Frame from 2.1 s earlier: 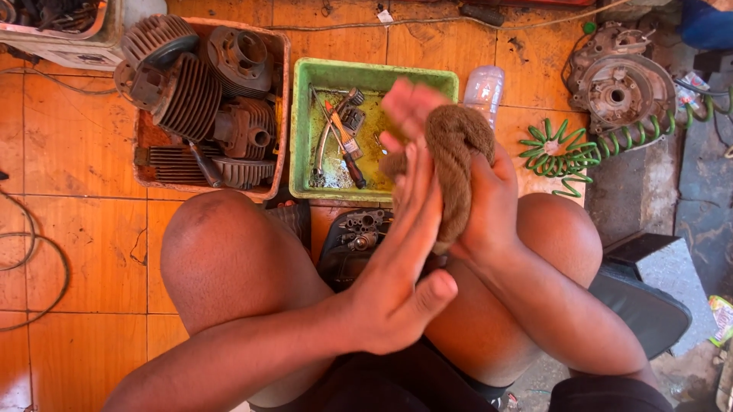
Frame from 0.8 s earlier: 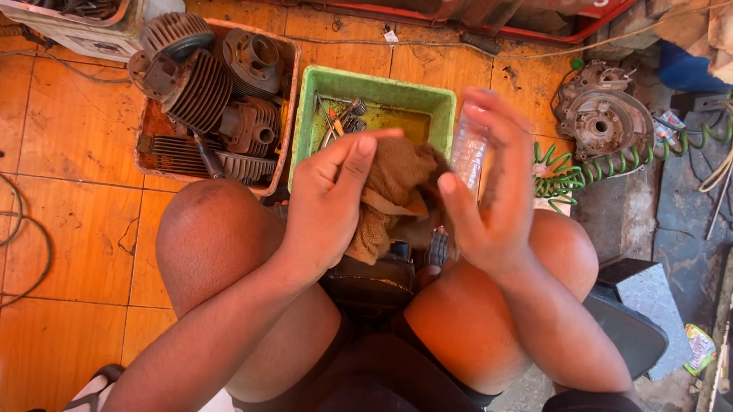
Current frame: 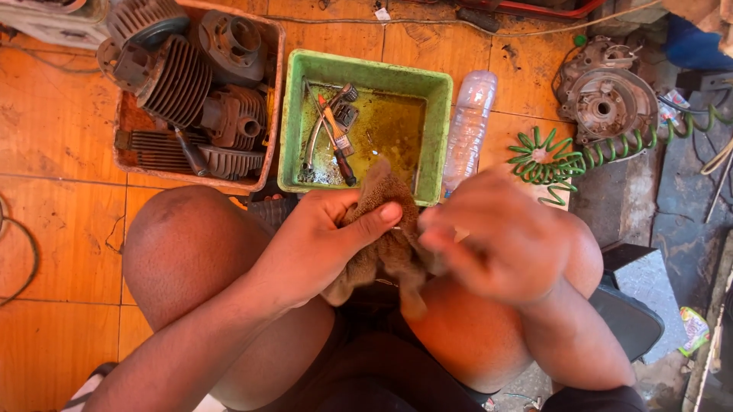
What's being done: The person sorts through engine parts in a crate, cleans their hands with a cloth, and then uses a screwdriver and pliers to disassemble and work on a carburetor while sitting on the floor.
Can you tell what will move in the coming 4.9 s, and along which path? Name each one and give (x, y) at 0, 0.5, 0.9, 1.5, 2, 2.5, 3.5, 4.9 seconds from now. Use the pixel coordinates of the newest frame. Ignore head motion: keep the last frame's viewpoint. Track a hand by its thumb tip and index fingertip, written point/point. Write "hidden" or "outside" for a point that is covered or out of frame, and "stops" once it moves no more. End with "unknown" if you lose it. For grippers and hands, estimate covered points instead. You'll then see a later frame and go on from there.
brown cloth rag: (384, 240) (358, 222) (259, 134) (209, 128) stops
long brass jet tube: hidden (376, 195) (420, 170) (425, 193) hidden hidden hidden hidden
left hand: (397, 212)/(399, 233) (359, 173)/(345, 213) (237, 84)/(232, 84) (355, 233)/(353, 207) (360, 238)/(368, 228) (338, 231)/(336, 223) (342, 232)/(344, 228) (337, 199)/(325, 202)
right hand: (432, 222)/(439, 207) (386, 194)/(387, 184) (435, 188)/(430, 180) (425, 213)/(421, 225) (364, 255)/(366, 257) (368, 235)/(359, 200) (370, 239)/(359, 207) (358, 216)/(347, 198)

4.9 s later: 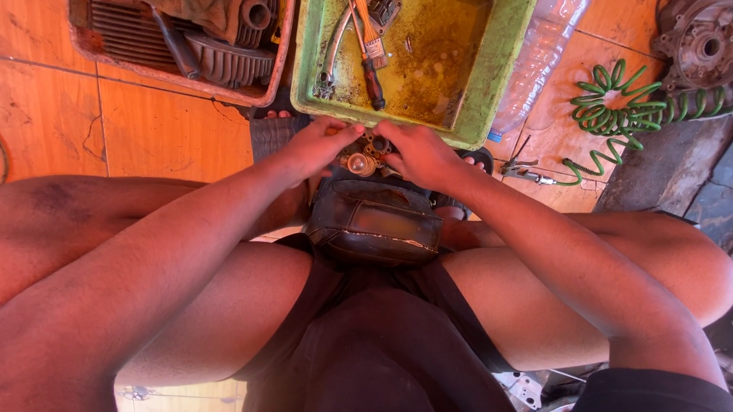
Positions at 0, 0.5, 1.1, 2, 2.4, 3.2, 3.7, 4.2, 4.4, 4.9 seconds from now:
metal carburetor body: (365, 153) (361, 100) (365, 141) (370, 155) (367, 159) (376, 171) (377, 162) stops
screwdriver with black and red handle: (370, 71) (370, 71) (370, 71) (367, 61) (365, 62) (498, 200) (495, 240) (472, 229) stops
left hand: (367, 133)/(348, 130) (374, 146)/(368, 61) (373, 141)/(362, 110) (366, 167)/(366, 133) (366, 170)/(366, 134) (378, 190)/(374, 156) (380, 185)/(370, 153) stops
right hand: (387, 153)/(376, 129) (380, 105)/(369, 78) (393, 145)/(378, 124) (369, 88)/(382, 88) (371, 82)/(380, 82) (509, 208)/(521, 190) (512, 259)/(509, 248) (493, 252)/(488, 243) stops

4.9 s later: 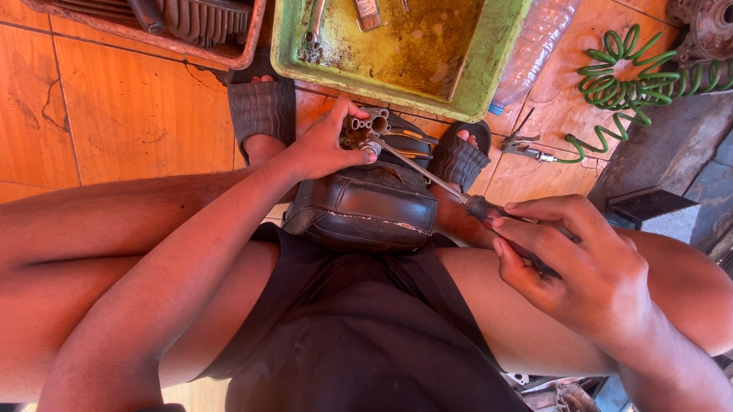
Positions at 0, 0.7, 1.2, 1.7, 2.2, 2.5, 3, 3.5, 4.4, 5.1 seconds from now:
screwdriver with black and red handle: (481, 208) (452, 217) (433, 202) (439, 228) (427, 231) (420, 227) (429, 214) (430, 222) (434, 226) (430, 240)
left hand: (373, 156)/(364, 120) (373, 156)/(364, 119) (370, 159)/(362, 121) (369, 160)/(362, 121) (370, 158)/(361, 120) (371, 160)/(362, 121) (371, 159)/(363, 121) (367, 143)/(360, 123) (368, 162)/(362, 121) (367, 160)/(362, 122)
right hand: (503, 231)/(499, 226) (490, 258)/(475, 246) (442, 249)/(477, 198) (424, 260)/(505, 216) (433, 262)/(455, 227) (456, 255)/(436, 224) (440, 243)/(456, 203) (460, 253)/(446, 234) (438, 244)/(467, 207) (447, 243)/(444, 229)

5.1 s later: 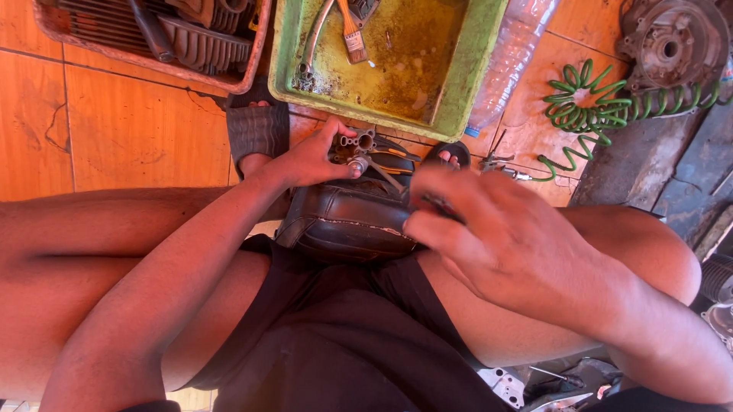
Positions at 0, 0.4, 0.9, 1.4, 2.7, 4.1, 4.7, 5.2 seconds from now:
screwdriver with black and red handle: (412, 196) (410, 188) (425, 174) (416, 188) (417, 197) (421, 172) (416, 183) (407, 187)
right hand: (431, 224)/(427, 209) (422, 222)/(414, 205) (404, 213)/(445, 135) (398, 205)/(401, 202) (409, 237)/(433, 211) (418, 210)/(436, 171) (432, 206)/(443, 194) (437, 214)/(439, 205)

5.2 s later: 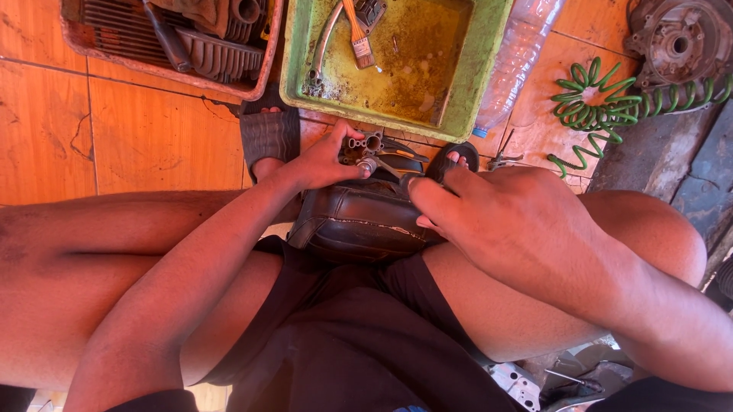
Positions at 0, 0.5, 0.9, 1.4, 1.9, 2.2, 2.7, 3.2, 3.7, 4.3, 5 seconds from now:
brown cloth rag: (197, 14) (197, 14) (197, 14) (197, 14) (197, 14) (197, 14) (197, 14) (197, 14) outside outside outside
screwdriver with black and red handle: (409, 183) (417, 191) (452, 168) (569, 120) hidden hidden hidden hidden hidden outside outside
small brass jet: (395, 45) (395, 45) (395, 45) (395, 45) hidden hidden hidden hidden outside hidden hidden
left hand: (368, 173)/(360, 140) (368, 172)/(360, 140) (369, 174)/(358, 143) (370, 173)/(362, 140) (373, 177)/(359, 146) (374, 176)/(363, 145) (376, 165)/(364, 134) (363, 128)/(354, 110) outside outside outside
right hand: (439, 208)/(440, 200) (406, 219)/(460, 210) (445, 179)/(496, 175) (571, 156)/(608, 102) (432, 44)/(430, 49) (411, 49)/(408, 51) (399, 57)/(404, 63) outside outside outside outside

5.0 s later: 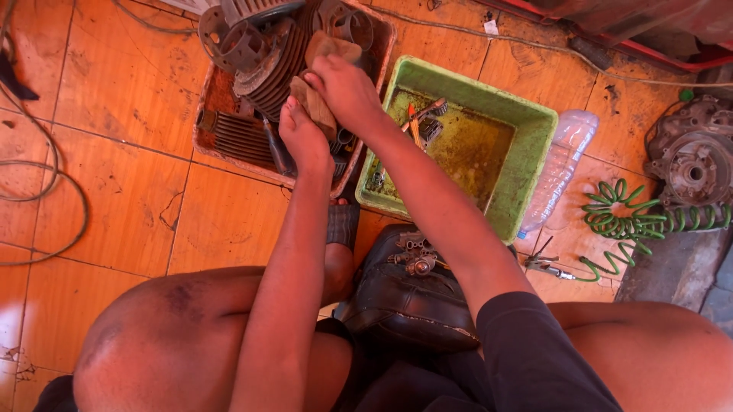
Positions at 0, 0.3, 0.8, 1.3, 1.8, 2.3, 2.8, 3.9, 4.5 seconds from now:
brown cloth rag: (321, 80) (323, 84) (320, 77) (330, 72) (306, 75) (333, 143) stops
screwdriver with black and red handle: (395, 112) (429, 116) (457, 138) (359, 80) (413, 99) (520, 268) (509, 257) (508, 258) (482, 253)
left hand: (290, 99)/(310, 95) (309, 86)/(319, 92) (318, 84)/(329, 73) (338, 89)/(348, 79) (292, 97)/(293, 84) (432, 209)/(440, 201) (428, 238)/(440, 228) (429, 242)/(442, 231) (431, 245)/(442, 231)
right hand: (311, 73)/(320, 81) (312, 70)/(326, 79) (329, 72)/(334, 70) (339, 79)/(346, 84) (380, 100)/(389, 105) (443, 245)/(442, 244) (436, 250)/(439, 249) (442, 259)/(439, 256) (469, 267)/(461, 243)

